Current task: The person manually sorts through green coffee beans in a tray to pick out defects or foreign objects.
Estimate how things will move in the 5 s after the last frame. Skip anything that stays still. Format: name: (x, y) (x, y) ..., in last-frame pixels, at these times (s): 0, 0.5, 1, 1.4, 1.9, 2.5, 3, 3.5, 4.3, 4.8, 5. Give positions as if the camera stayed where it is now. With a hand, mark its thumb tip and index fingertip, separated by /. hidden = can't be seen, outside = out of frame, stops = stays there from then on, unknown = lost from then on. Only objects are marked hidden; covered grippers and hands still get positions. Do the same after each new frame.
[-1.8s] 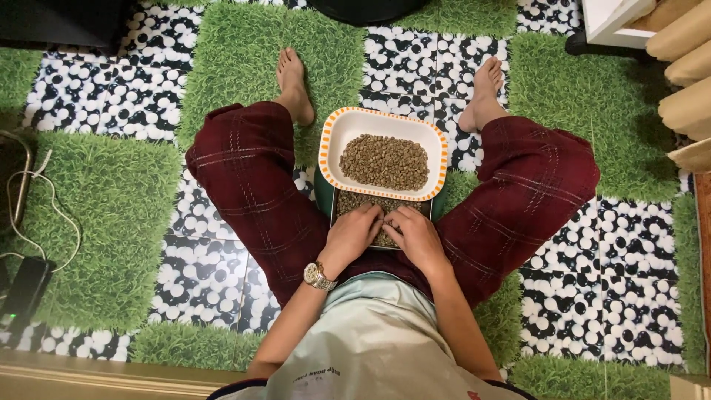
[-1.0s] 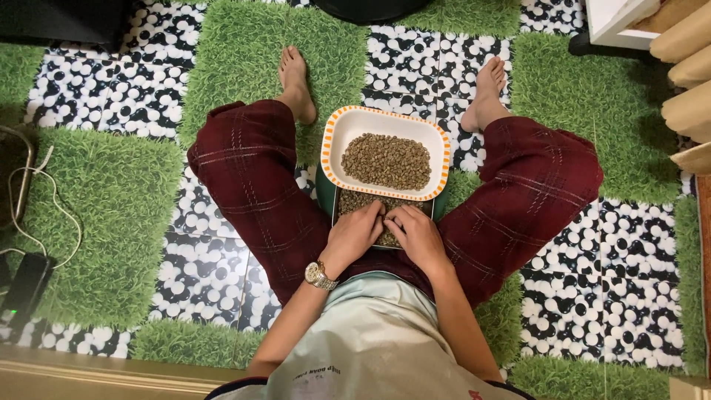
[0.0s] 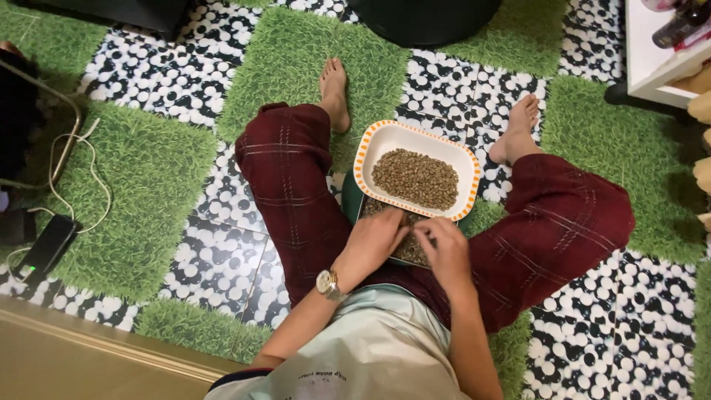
left hand: (404, 231)/(396, 227) (395, 241)/(398, 224) (396, 237)/(399, 228) (400, 237)/(396, 235) (402, 234)/(398, 235) (410, 223)/(407, 224) (417, 199)/(411, 193) (398, 246)/(393, 231) (399, 237)/(396, 235) (399, 233)/(399, 232) (408, 215)/(407, 215)
right hand: (417, 232)/(416, 226) (414, 243)/(413, 232) (406, 244)/(407, 235) (406, 242)/(406, 236) (406, 238)/(406, 233) (405, 237)/(409, 238) (407, 236)/(411, 237) (436, 187)/(442, 193) (405, 244)/(405, 234) (407, 238)/(408, 236) (403, 238)/(405, 236)

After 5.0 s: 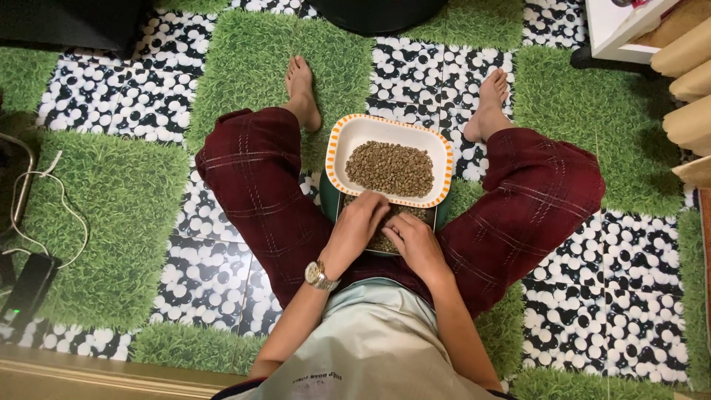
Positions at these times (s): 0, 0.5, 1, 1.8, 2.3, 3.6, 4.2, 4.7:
left hand: (387, 207)/(386, 207) (390, 239)/(381, 224) (374, 233)/(380, 223) (377, 229)/(378, 229) (378, 227)/(377, 229) (383, 223)/(377, 229) (392, 188)/(392, 169) (380, 237)/(379, 217)
right hand: (387, 230)/(389, 228) (407, 192)/(412, 194) (396, 225)/(401, 220) (387, 232)/(389, 227) (391, 230)/(386, 226) (394, 225)/(390, 219) (411, 180)/(410, 169) (390, 235)/(389, 221)

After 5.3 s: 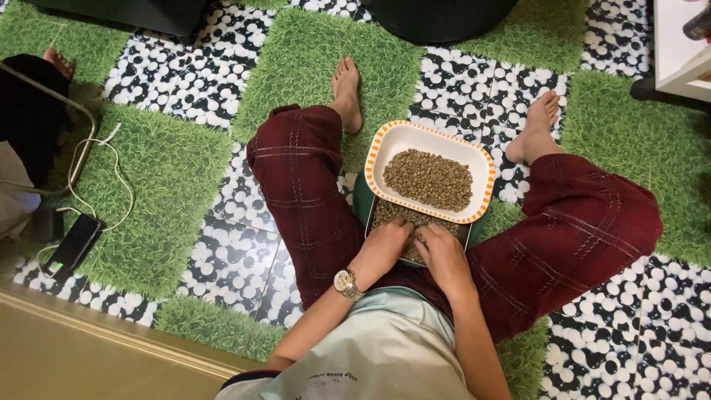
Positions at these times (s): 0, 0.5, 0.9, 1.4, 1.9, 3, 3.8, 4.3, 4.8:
left hand: (406, 239)/(410, 230) (409, 233)/(413, 232) (409, 234)/(410, 234) (410, 233)/(409, 234) (418, 206)/(419, 208) (407, 242)/(409, 230) (410, 232)/(410, 232) stops
right hand: (418, 243)/(418, 235) (419, 237)/(417, 233) (419, 233)/(417, 228) (423, 231)/(420, 226) (435, 209)/(432, 203) (419, 249)/(420, 234) (419, 236)/(418, 232) stops

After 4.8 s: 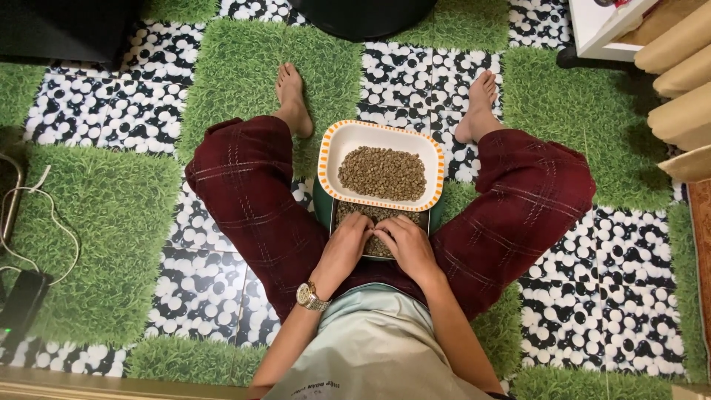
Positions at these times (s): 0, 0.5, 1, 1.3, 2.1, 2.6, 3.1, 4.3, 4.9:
white bowl with orange-striped rim: (381, 166) (381, 166) (381, 166) (381, 166) (381, 166) (381, 166) (390, 146) (391, 163) (392, 161)
metal tray of coffee beans: (379, 228) (379, 228) (379, 228) (379, 228) (379, 228) (379, 228) (395, 200) (392, 209) (394, 214)
round green stool: (378, 203) (378, 203) (378, 203) (378, 203) (378, 203) (378, 203) (385, 177) (388, 190) (388, 191)
left hand: (372, 231)/(371, 231) (376, 232)/(377, 233) (375, 227)/(379, 227) (365, 185)/(368, 188) (360, 160)/(362, 127) (356, 119)/(361, 120) (324, 97)/(337, 105) (339, 158)/(347, 170) (376, 236)/(387, 220)
right hand: (379, 231)/(378, 229) (380, 225)/(379, 229) (385, 222)/(383, 224) (390, 200)/(390, 196) (586, 162)/(610, 80) (441, 115)/(430, 127) (436, 120)/(418, 139) (447, 161)/(439, 157) (409, 234)/(401, 219)

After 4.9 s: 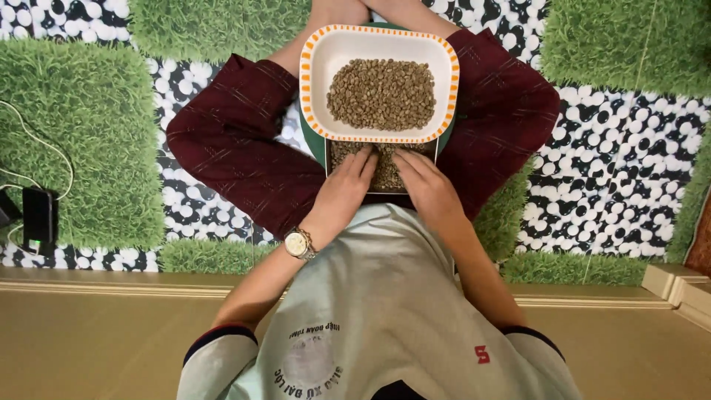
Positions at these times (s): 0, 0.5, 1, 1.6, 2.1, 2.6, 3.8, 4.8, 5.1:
left hand: (362, 172)/(375, 153) (356, 175)/(372, 155) (365, 174)/(367, 161) (366, 176)/(367, 167) (368, 175)/(370, 172) (374, 178)/(378, 174) (376, 156)/(368, 142) (386, 160)/(376, 150) (382, 157)/(380, 149)
right hand: (401, 173)/(391, 156) (393, 173)/(379, 157) (386, 174)/(380, 162) (384, 175)/(380, 161) (387, 174)/(382, 165) (389, 173)/(381, 166) (396, 162)/(398, 145) (394, 168)/(392, 160) (397, 168)/(396, 157)

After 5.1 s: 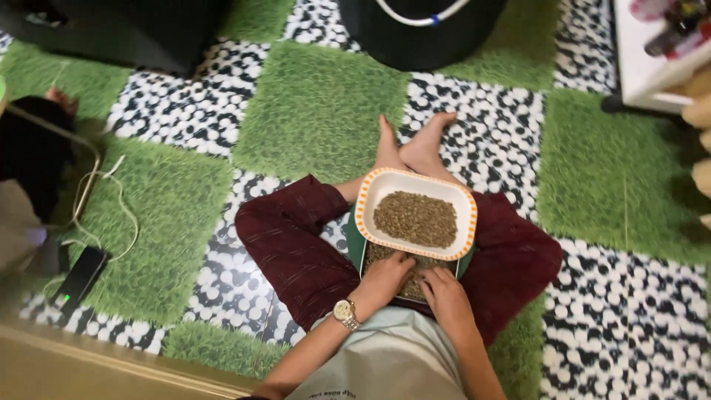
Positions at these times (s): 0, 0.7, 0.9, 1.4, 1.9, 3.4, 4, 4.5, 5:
left hand: (408, 274)/(408, 268) (415, 271)/(413, 271) (415, 269)/(412, 271) (411, 267)/(412, 268) (404, 221)/(411, 212) (407, 270)/(406, 267) (410, 269)/(409, 268) stops
right hand: (421, 285)/(421, 276) (417, 278)/(420, 271) (415, 276)/(418, 270) (428, 270)/(433, 269) (426, 280)/(428, 274) (424, 264)/(423, 259) (422, 225)/(425, 226) (424, 249)/(426, 247) (426, 280)/(428, 265)

